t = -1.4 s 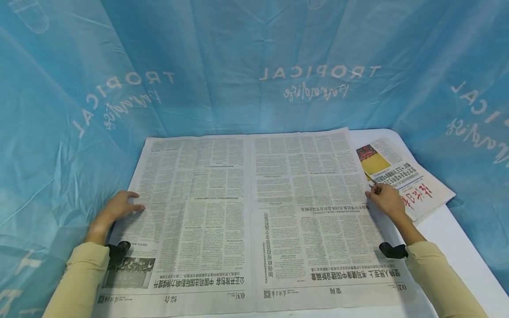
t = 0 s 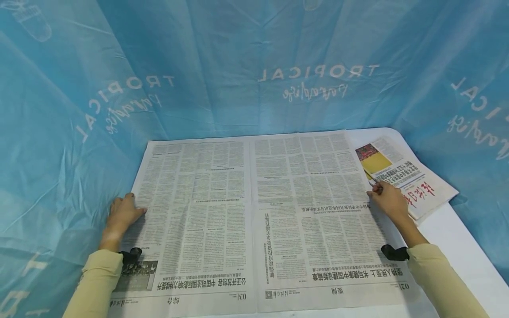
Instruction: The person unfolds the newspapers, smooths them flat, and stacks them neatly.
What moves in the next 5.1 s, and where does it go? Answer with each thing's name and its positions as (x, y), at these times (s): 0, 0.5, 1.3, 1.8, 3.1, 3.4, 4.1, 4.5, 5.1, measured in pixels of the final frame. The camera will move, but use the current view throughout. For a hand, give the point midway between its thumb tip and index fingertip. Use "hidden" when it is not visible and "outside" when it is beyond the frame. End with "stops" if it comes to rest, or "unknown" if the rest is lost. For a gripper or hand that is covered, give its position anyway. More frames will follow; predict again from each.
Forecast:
newspaper with red masthead and colour pictures: (404, 175) (404, 175) (404, 175) (401, 176) (404, 178) (403, 183) (386, 189) (368, 196) (348, 199)
left hand: (138, 204) (139, 204) (179, 182) (223, 177) (286, 193) stops
right hand: (374, 193) (389, 194) (401, 205) (401, 205) (407, 206) (408, 209) (381, 222) (359, 226) (338, 231)

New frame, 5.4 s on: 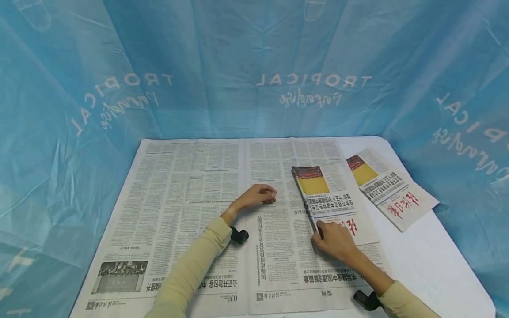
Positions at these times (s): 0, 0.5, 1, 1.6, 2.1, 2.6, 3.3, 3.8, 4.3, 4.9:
newspaper with red masthead and colour pictures: (331, 203) (320, 205) (307, 206) (303, 209) (302, 208) (300, 207) (288, 209) (281, 214) (280, 217) (280, 219)
left hand: (277, 194) (277, 192) (277, 193) (277, 195) (275, 193) (274, 192) (265, 190) (255, 192) (254, 181) (257, 182)
right hand: (319, 236) (306, 239) (296, 243) (283, 247) (282, 246) (288, 236) (299, 228) (301, 232) stops

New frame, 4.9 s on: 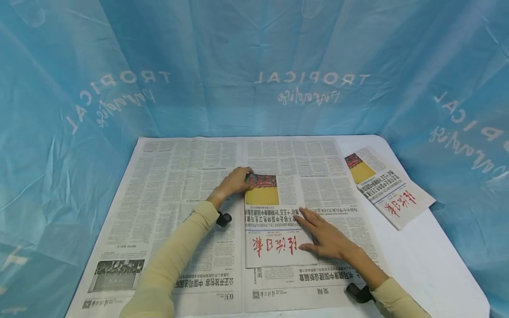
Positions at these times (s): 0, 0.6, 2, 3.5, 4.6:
newspaper with red masthead and colour pictures: (278, 217) (277, 219) (275, 215) (270, 218) (255, 225)
left hand: (255, 180) (257, 181) (252, 181) (246, 171) (232, 190)
right hand: (298, 232) (298, 233) (303, 215) (297, 222) unknown

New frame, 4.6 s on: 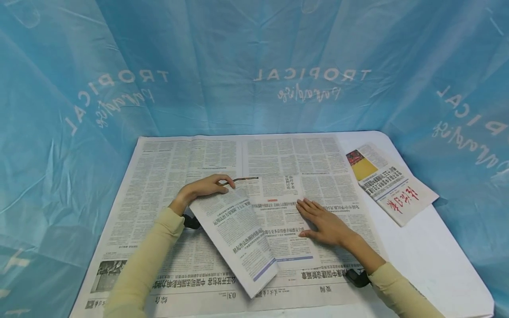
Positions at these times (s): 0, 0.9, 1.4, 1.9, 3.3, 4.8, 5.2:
newspaper with red masthead and colour pictures: (256, 224) (257, 230) (259, 228) (260, 228) (260, 228) (260, 217) (259, 211)
left hand: (232, 189) (204, 196) (205, 194) (204, 193) (207, 198) (204, 191) (203, 188)

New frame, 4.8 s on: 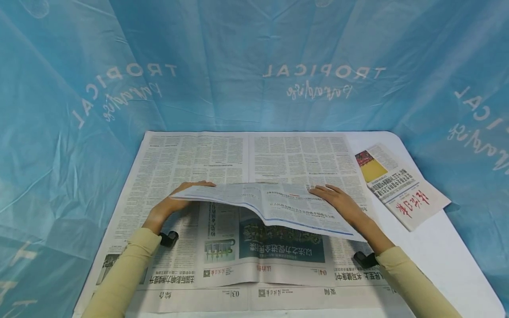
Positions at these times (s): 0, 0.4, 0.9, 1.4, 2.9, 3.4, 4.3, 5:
newspaper with red masthead and colour pictures: (265, 216) (264, 210) (264, 204) (263, 203) (264, 203) (265, 207) (266, 212) (265, 212)
right hand: (314, 201) (317, 197) (321, 186) (321, 187) (319, 185) (318, 187) (323, 207) (325, 227)

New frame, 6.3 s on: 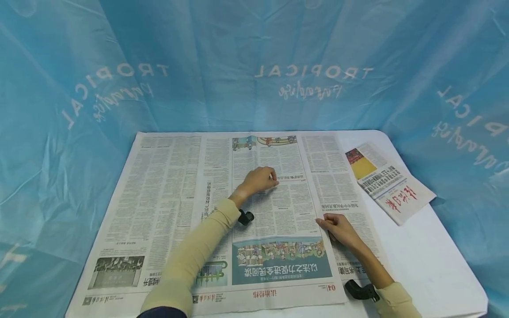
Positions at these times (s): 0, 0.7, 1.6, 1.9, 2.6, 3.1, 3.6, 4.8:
left hand: (277, 182) (300, 177) (307, 182) (306, 181) (302, 181) (298, 179) (292, 175) (247, 174)
right hand: (318, 224) (319, 224) (321, 224) (321, 224) (324, 214) (320, 205) (319, 205) (316, 199)

